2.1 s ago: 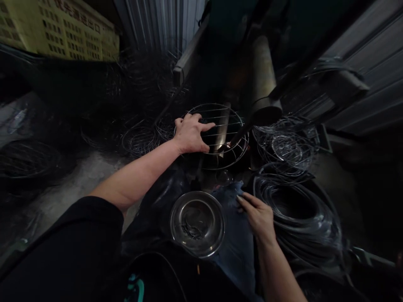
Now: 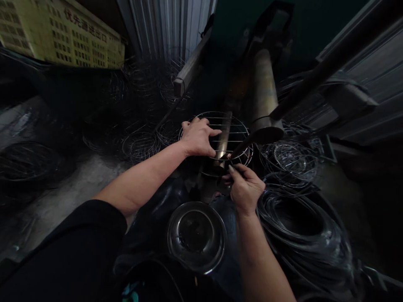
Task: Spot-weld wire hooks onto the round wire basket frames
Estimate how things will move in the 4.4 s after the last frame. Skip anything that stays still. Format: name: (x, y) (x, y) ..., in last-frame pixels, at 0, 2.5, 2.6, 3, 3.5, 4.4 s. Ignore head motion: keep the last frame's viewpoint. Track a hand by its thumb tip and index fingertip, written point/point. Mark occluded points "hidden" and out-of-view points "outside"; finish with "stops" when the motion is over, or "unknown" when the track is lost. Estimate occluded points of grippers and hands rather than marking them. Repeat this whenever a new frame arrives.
round wire basket frame: (217, 143) hidden hidden hidden (207, 149) (214, 152)
small wire hook: hidden hidden hidden (239, 228) (237, 222) (221, 179)
right hand: (230, 167)/(231, 167) (204, 231)/(201, 224) (208, 230)/(205, 221) (241, 229)/(239, 223) (239, 223)/(243, 227) (221, 182)/(221, 180)

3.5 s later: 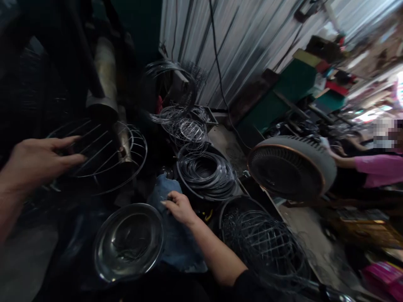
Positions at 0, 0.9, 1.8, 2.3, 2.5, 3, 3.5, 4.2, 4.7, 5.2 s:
round wire basket frame: (96, 156) (106, 156) (104, 154) (105, 150) (106, 149) (108, 145) (110, 145) (105, 152) (102, 150) (103, 145)
small wire hook: (161, 203) (117, 178) (116, 180) (117, 169) (119, 167) (120, 163) (120, 161) hidden hidden hidden
small wire hook: hidden hidden hidden hidden hidden hidden hidden hidden (121, 171) (117, 163)
left hand: (89, 155)/(88, 136) (86, 161)/(92, 143) (81, 158)/(89, 140) (83, 152)/(90, 135) (85, 151)/(92, 132) (88, 147)/(96, 130) (90, 146)/(98, 130) (90, 150)/(95, 136) (90, 153)/(93, 141) (90, 149)/(92, 136)
right hand: (162, 202)/(168, 203) (115, 181)/(120, 179) (113, 183)/(121, 181) (116, 171)/(122, 170) (119, 170)/(124, 169) (120, 166)/(125, 165) (120, 163)/(125, 163) (120, 249)/(116, 254) (119, 172)/(122, 170) (116, 165)/(123, 163)

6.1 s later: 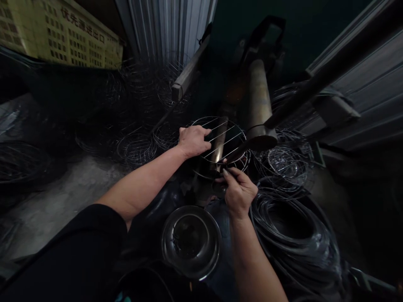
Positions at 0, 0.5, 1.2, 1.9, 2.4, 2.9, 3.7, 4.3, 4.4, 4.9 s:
round wire basket frame: (215, 148) (205, 153) (202, 159) (200, 156) (200, 157) (204, 158) (210, 150) stops
small wire hook: hidden hidden hidden (216, 237) (200, 238) (219, 206) (224, 174) (225, 172) (226, 172) (226, 168)
left hand: (207, 144)/(211, 134) (201, 156)/(197, 151) (194, 163)/(196, 150) (189, 157)/(189, 142) (189, 157)/(189, 150) (190, 156)/(189, 157) (197, 148)/(199, 149) (199, 146)/(203, 146) (199, 146)/(204, 145) (200, 144)/(201, 146)
right hand: (224, 170)/(226, 169) (230, 174)/(233, 171) (189, 248)/(188, 246) (216, 242)/(215, 236) (202, 241)/(201, 235) (218, 208)/(223, 205) (224, 178)/(225, 175) (226, 175)/(228, 173) (226, 176)/(228, 172) (226, 171)/(228, 168)

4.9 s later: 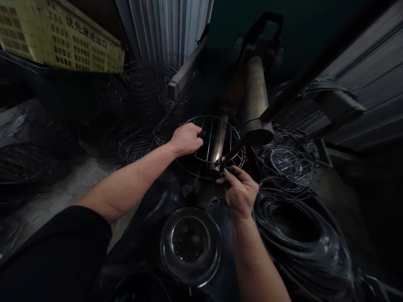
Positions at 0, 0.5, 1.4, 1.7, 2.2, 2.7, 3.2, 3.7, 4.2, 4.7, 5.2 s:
round wire basket frame: (210, 147) (207, 150) (215, 146) (216, 146) (214, 148) (202, 145) (214, 148) (208, 150) (202, 152) (207, 152) (206, 150)
small wire hook: hidden hidden hidden hidden hidden hidden hidden (238, 229) (237, 230) (222, 178) (228, 172)
left hand: (197, 142)/(199, 145) (197, 145)/(196, 149) (204, 144)/(204, 145) (204, 142)/(204, 145) (204, 142)/(203, 144) (191, 146)/(203, 140) (196, 143)/(218, 139) unknown
right hand: (225, 170)/(227, 167) (226, 179)/(233, 171) (222, 173)/(222, 171) (223, 171)/(221, 170) (224, 169)/(221, 170) (198, 225)/(190, 218) (189, 250)/(185, 250) (238, 231)/(244, 225) (238, 231)/(241, 225) (223, 181)/(223, 178) (227, 178)/(228, 175)

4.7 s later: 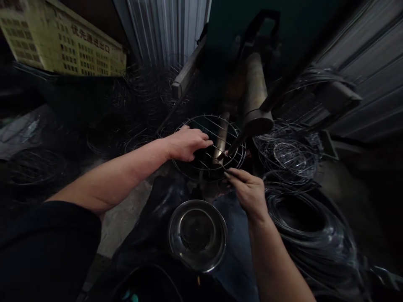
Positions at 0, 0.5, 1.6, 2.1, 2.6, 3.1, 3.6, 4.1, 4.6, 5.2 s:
small wire hook: (225, 170) (231, 164) (227, 162) (228, 160) (229, 158) hidden hidden hidden hidden hidden
small wire hook: hidden hidden hidden hidden hidden hidden (225, 194) (223, 168) (224, 162) (224, 160)
left hand: (193, 155)/(210, 148) (191, 152)/(210, 148) (193, 146)/(214, 141) (194, 143)/(216, 140) (192, 145)/(216, 141) (192, 146)/(213, 139) (197, 149)/(216, 144) (200, 147)/(219, 141) (200, 144)/(219, 138) (200, 142)/(219, 136)
right hand: (226, 173)/(226, 171) (229, 169)/(231, 167) (226, 166)/(226, 163) (228, 163)/(228, 161) (229, 161)/(228, 161) (192, 251)/(188, 251) (230, 197)/(225, 192) (226, 170)/(221, 166) (225, 165)/(226, 164) (226, 163)/(227, 163)

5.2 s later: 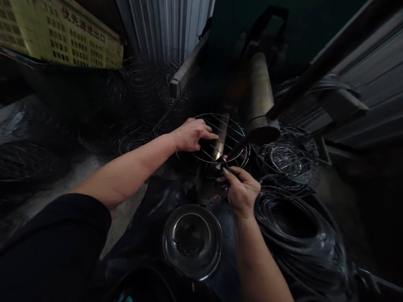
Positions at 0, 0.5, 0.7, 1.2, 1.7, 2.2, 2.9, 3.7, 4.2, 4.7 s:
round wire basket frame: (213, 146) (213, 146) (212, 147) (221, 161) (220, 164) (217, 165) (215, 165) (220, 173) (217, 174) (217, 179)
left hand: (199, 145)/(218, 139) (199, 144)/(218, 139) (199, 145)/(217, 139) (199, 168)/(209, 147) (209, 178)/(208, 162) (218, 183)/(208, 168) (220, 185)/(209, 170) (229, 193)/(214, 179) (229, 186)/(212, 178) (227, 186)/(215, 179)
right hand: (224, 169)/(226, 169) (227, 167)/(228, 167) (226, 166)/(228, 166) (245, 189)/(249, 183) (244, 186)/(241, 178) (240, 180)/(240, 175) (235, 174)/(235, 171) (236, 171)/(238, 169) (235, 178)/(238, 174) (240, 182)/(241, 177)

